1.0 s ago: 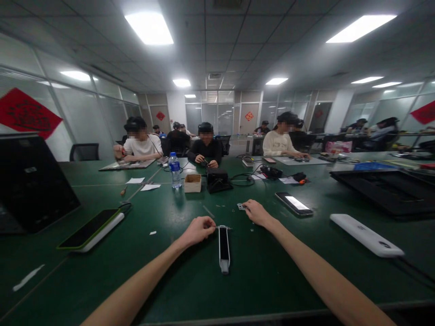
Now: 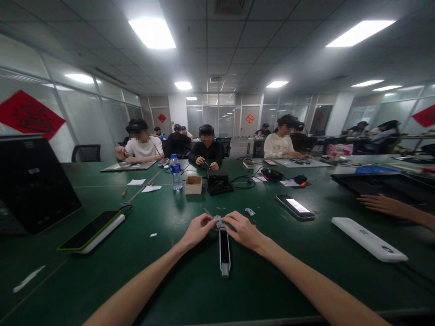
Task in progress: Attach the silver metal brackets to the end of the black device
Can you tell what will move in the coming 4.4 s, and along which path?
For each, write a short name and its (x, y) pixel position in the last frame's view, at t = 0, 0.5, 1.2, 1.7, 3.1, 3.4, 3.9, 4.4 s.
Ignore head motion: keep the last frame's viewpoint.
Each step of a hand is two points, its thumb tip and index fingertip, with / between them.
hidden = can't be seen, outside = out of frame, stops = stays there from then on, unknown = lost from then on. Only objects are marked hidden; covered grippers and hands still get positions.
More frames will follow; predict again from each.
silver metal bracket: (218, 222) (209, 226) (210, 230) (213, 230) hidden hidden hidden hidden
silver metal bracket: (249, 212) (249, 212) (249, 212) (249, 212) (248, 209) (248, 209) (242, 208) (229, 226)
left hand: (216, 220)/(215, 223) (211, 220)/(211, 224) (211, 220)/(210, 222) (214, 224)/(212, 225) (212, 233)/(213, 231) stops
right hand: (226, 226)/(220, 221) (232, 227)/(230, 226) (234, 232)/(233, 232) (232, 231)/(233, 232) (249, 210)/(251, 211) (249, 210)/(252, 213) (245, 210)/(246, 213) (232, 229)/(234, 231)

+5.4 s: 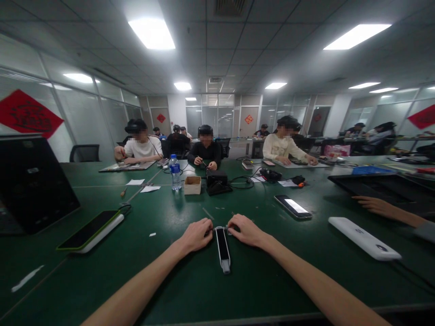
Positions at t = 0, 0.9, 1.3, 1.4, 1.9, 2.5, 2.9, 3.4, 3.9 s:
right hand: (229, 229)/(229, 229) (251, 213)/(248, 214) (253, 220)/(252, 220) (254, 219)/(253, 221) (230, 224)/(229, 226) (228, 229)/(226, 228) (239, 210)/(236, 206) (233, 210)/(230, 210) (235, 215)/(234, 216)

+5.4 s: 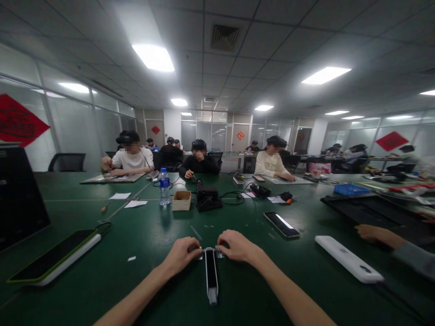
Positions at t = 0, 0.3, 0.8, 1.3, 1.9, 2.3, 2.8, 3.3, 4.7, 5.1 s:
right hand: (219, 246)/(219, 247) (220, 250)/(218, 249) (219, 250)/(218, 250) (219, 251)/(218, 250) (219, 249)/(219, 249) (239, 239)/(237, 238) (244, 247)/(242, 245) (221, 254)/(221, 249) (220, 250)/(218, 248) (220, 247)/(219, 247)

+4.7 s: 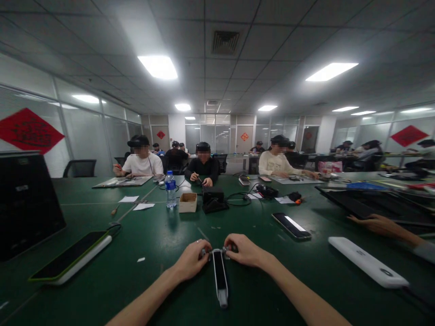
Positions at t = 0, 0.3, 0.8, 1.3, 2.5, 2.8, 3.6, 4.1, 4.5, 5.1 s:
left hand: (207, 255)/(211, 253) (208, 255)/(212, 252) (209, 254)/(212, 251) (209, 254)/(213, 251) (208, 254)/(213, 252) (209, 255)/(213, 252) (208, 254)/(212, 249) (209, 247)/(211, 243) (218, 257)/(220, 254) (212, 252)/(215, 247)
right hand: (227, 252)/(225, 250) (227, 249)/(226, 250) (243, 228)/(243, 227) (286, 229)/(302, 226) (282, 228)/(295, 223) (234, 249)/(234, 245) (250, 253)/(249, 248) (240, 256)/(239, 254) (220, 254)/(220, 250) (219, 249)/(218, 249)

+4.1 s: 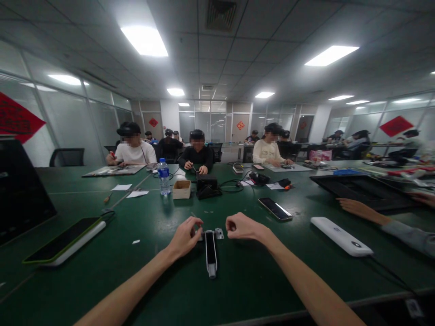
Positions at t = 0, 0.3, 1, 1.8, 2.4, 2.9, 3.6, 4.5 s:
left hand: (200, 228)/(203, 225) (209, 236)/(211, 233) (203, 232)/(206, 228) (200, 235)/(201, 234) (201, 235)/(200, 235) (202, 232)/(201, 231) stops
right hand: (229, 235)/(228, 233) (210, 233)/(210, 230) (210, 229)/(209, 229) (219, 234)/(219, 232) (219, 233)/(219, 232) (227, 219)/(228, 217) (218, 235)/(218, 232) (270, 205)/(275, 199)

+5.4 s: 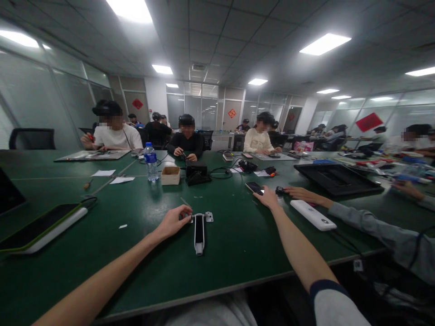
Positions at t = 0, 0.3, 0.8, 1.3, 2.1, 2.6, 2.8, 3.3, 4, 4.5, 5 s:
right hand: (254, 193)/(262, 187) (256, 195)/(265, 187) (257, 195)/(265, 191) (257, 195)/(266, 190) (257, 195)/(267, 190) (255, 194)/(265, 187) (254, 192)/(264, 185) (255, 192)/(264, 185) (247, 192)/(251, 187) (209, 218)/(208, 217) (208, 217)/(207, 216)

